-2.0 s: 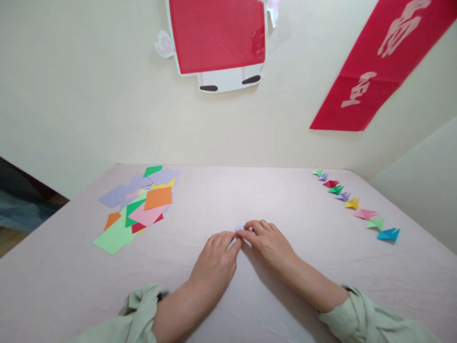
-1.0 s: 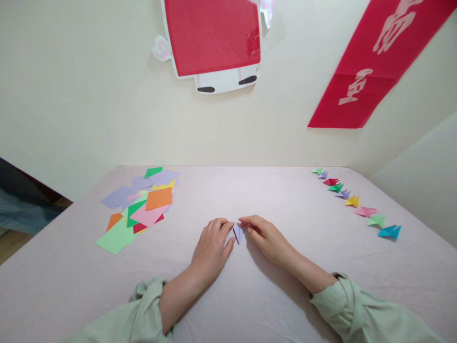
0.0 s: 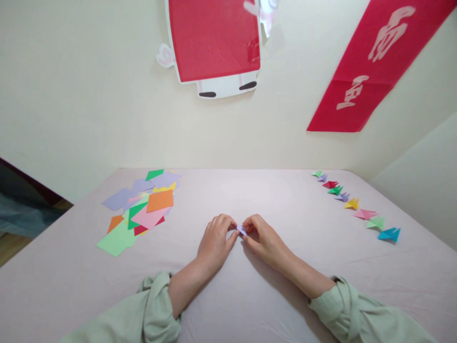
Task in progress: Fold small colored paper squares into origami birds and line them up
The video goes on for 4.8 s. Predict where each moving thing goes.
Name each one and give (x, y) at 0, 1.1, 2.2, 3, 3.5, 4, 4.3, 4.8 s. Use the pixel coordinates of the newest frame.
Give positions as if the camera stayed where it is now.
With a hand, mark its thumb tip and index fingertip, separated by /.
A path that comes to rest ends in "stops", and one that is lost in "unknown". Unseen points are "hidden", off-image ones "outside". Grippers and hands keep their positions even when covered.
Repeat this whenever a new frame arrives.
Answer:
right hand: (247, 236)/(243, 230) (244, 226)/(247, 232) (246, 228)/(243, 230) (242, 228)/(245, 236) (245, 229)/(247, 233) (247, 236)/(244, 237) stops

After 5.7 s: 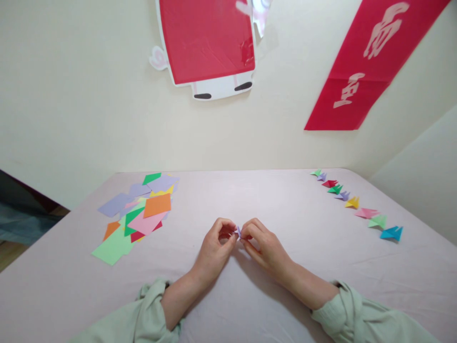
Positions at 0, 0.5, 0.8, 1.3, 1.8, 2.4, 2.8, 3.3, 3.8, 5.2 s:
left hand: (236, 235)/(237, 231) (236, 234)/(236, 231) (239, 236)/(239, 235) (240, 234)/(239, 237) (241, 233)/(240, 239) (242, 230)/(236, 241) (241, 227)/(234, 240) (229, 220)/(237, 232) (238, 231)/(237, 236) (237, 229)/(239, 235)
right hand: (246, 241)/(244, 244) (247, 241)/(244, 244) (245, 237)/(243, 239) (243, 236)/(244, 238) (242, 235)/(245, 240) (238, 238)/(250, 251) (238, 243)/(248, 252) (243, 229)/(245, 245) (240, 236)/(242, 236) (244, 231)/(242, 237)

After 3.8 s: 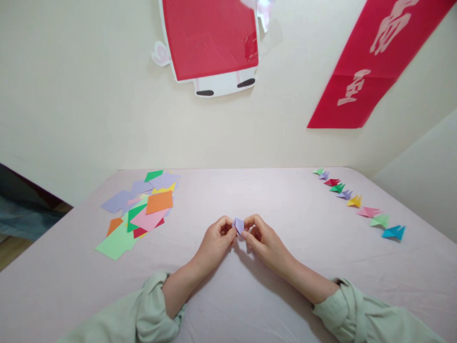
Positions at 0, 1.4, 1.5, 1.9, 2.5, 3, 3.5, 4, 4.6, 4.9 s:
right hand: (241, 233)/(243, 233) (245, 228)/(243, 234) (246, 228)/(243, 233) (248, 229)/(244, 228) (246, 230)/(246, 227) (244, 231)/(244, 225) (250, 226)/(243, 220) stops

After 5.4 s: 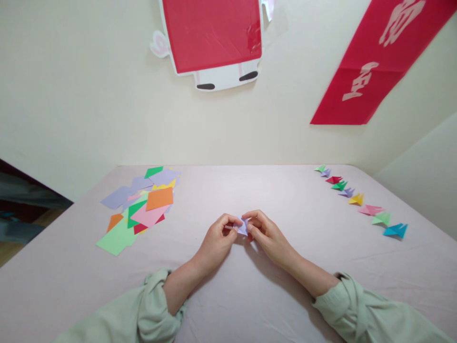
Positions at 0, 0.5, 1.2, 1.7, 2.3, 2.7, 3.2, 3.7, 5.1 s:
right hand: (248, 226)/(244, 221) (248, 227)/(243, 221) (250, 231)/(246, 227) (249, 226)/(247, 226) (249, 234)/(244, 232) stops

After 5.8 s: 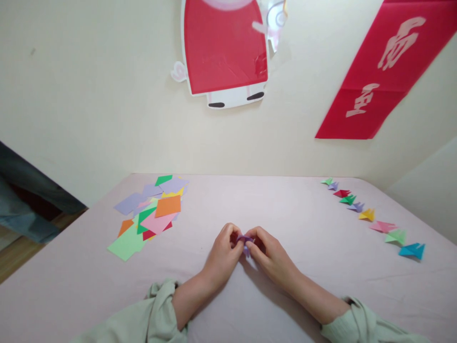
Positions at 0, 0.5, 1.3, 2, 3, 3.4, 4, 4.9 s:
left hand: (243, 239)/(241, 240) (243, 240)/(241, 240) (244, 237)/(243, 241) (250, 240)/(250, 242) (247, 239)/(245, 245) (244, 235)/(241, 241) (248, 242)/(251, 238) (243, 237)/(246, 241)

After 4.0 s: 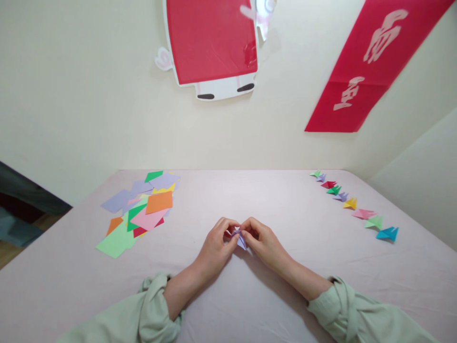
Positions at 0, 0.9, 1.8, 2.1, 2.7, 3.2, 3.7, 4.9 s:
left hand: (239, 234)/(242, 230) (235, 229)/(238, 233) (235, 230)/(232, 233) (235, 233)/(232, 233) (235, 235)/(234, 235) (238, 229)/(238, 234) stops

